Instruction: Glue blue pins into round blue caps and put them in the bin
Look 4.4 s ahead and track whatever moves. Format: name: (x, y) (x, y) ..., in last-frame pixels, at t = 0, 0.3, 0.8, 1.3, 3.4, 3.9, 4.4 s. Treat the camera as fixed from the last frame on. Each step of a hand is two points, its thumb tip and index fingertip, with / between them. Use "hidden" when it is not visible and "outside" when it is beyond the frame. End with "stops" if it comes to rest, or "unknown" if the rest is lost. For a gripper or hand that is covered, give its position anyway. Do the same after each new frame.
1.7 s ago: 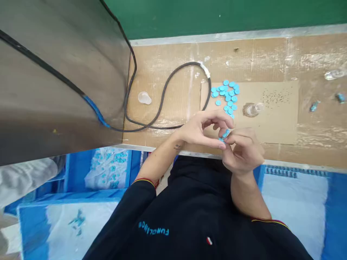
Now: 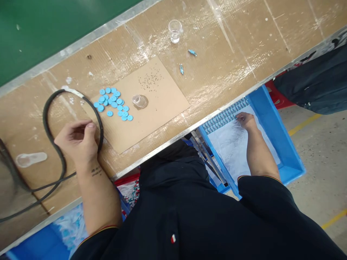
left hand: (93, 126)/(88, 123) (93, 126)/(90, 123) (94, 126)/(91, 123) (95, 126)/(93, 123) (99, 170)/(104, 169) (100, 169)/(104, 169) (82, 170)/(85, 169)

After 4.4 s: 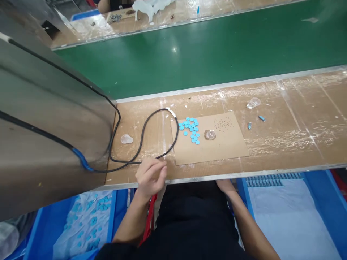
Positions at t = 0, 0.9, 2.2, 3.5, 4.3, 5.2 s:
blue figure-shaped pin: (249, 126) hidden (214, 130) (211, 131) (211, 132) (227, 123)
round blue cap: (185, 134) hidden (190, 147) stops
left hand: (164, 164)/(167, 165) (186, 135)/(189, 136) (189, 147)/(191, 148) stops

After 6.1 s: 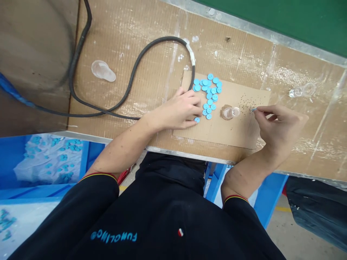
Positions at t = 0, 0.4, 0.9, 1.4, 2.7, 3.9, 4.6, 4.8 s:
blue figure-shaped pin: (254, 110) (281, 108) (259, 125) (228, 132) (242, 125) (241, 110) stops
left hand: (194, 121)/(195, 120) (195, 121)/(195, 120) (203, 116)/(205, 117) (217, 127)/(219, 130) (207, 115)/(208, 119) (187, 106)/(190, 113) (206, 110)/(205, 115) (207, 112)/(203, 116)
right hand: (259, 111)/(255, 112) (279, 108)/(287, 109) (257, 127)/(262, 126) (227, 134)/(233, 133) (239, 124)/(244, 126) (245, 110)/(241, 111) stops

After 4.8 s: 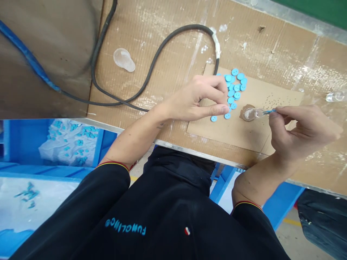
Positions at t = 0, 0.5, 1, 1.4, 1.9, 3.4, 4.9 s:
blue figure-shaped pin: (269, 112) (268, 112) (268, 111) (268, 112) (267, 111) (287, 125) (250, 133)
left hand: (233, 110)/(224, 114) (212, 117)/(213, 115) (209, 116)/(208, 120) stops
right hand: (273, 112)/(270, 114) (272, 112)/(270, 113) (272, 112)/(268, 114) (271, 112)/(269, 113) (271, 112)/(268, 114) (283, 128)/(291, 123) (250, 136)/(251, 138)

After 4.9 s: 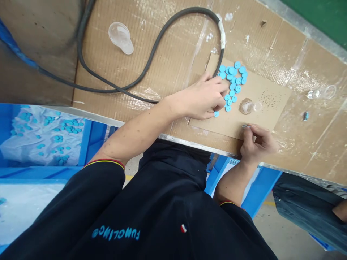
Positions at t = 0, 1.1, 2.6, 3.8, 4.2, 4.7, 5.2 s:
blue figure-shaped pin: (247, 126) (222, 116) (219, 114) (219, 115) (219, 115) (219, 114) (245, 126)
round blue cap: (216, 113) (216, 113) (216, 113) (216, 113) (216, 113) (216, 113) (243, 118)
left hand: (212, 109)/(211, 114) (213, 109)/(210, 114) (215, 107)/(212, 111) (217, 107)/(213, 111) (218, 108)/(211, 112) (211, 101)/(210, 109) (241, 118)/(238, 121)
right hand: (247, 128)/(247, 131) (224, 118)/(224, 117) (223, 114)/(220, 116) (222, 115)/(220, 118) (221, 115)/(219, 118) (220, 115)/(218, 118) (236, 133)/(240, 137)

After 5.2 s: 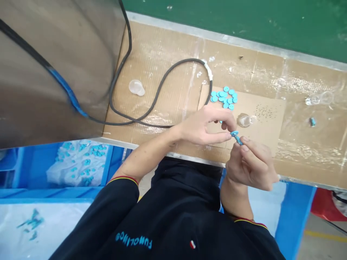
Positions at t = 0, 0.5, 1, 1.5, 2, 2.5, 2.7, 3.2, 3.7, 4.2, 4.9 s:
blue figure-shaped pin: (238, 140) (234, 142) (232, 142) (232, 142) (236, 149) (237, 150) (237, 149) (241, 147) (237, 147) (246, 150) (246, 142)
round blue cap: (234, 134) (234, 134) (235, 134) (235, 133) (241, 140) (242, 141) (242, 141) (247, 138) (247, 140) (244, 142) (245, 152)
left hand: (231, 134)/(231, 137) (236, 139)/(229, 138) (237, 140)/(232, 137) (234, 141)/(229, 136) (235, 147)/(234, 141) (236, 149)/(236, 143) (238, 149)/(235, 142) (240, 151)/(234, 141) (238, 151)/(235, 142) (239, 155)/(227, 144) (242, 161)/(237, 150)
right hand: (231, 147)/(235, 150) (226, 145)/(226, 150) (224, 145)/(226, 149) (228, 144)/(260, 143) (233, 142)/(282, 138) (233, 145)/(273, 139) (235, 144)/(265, 138) (241, 142)/(279, 134) (235, 142)/(285, 136) (242, 146)/(249, 142) (252, 151)/(250, 149)

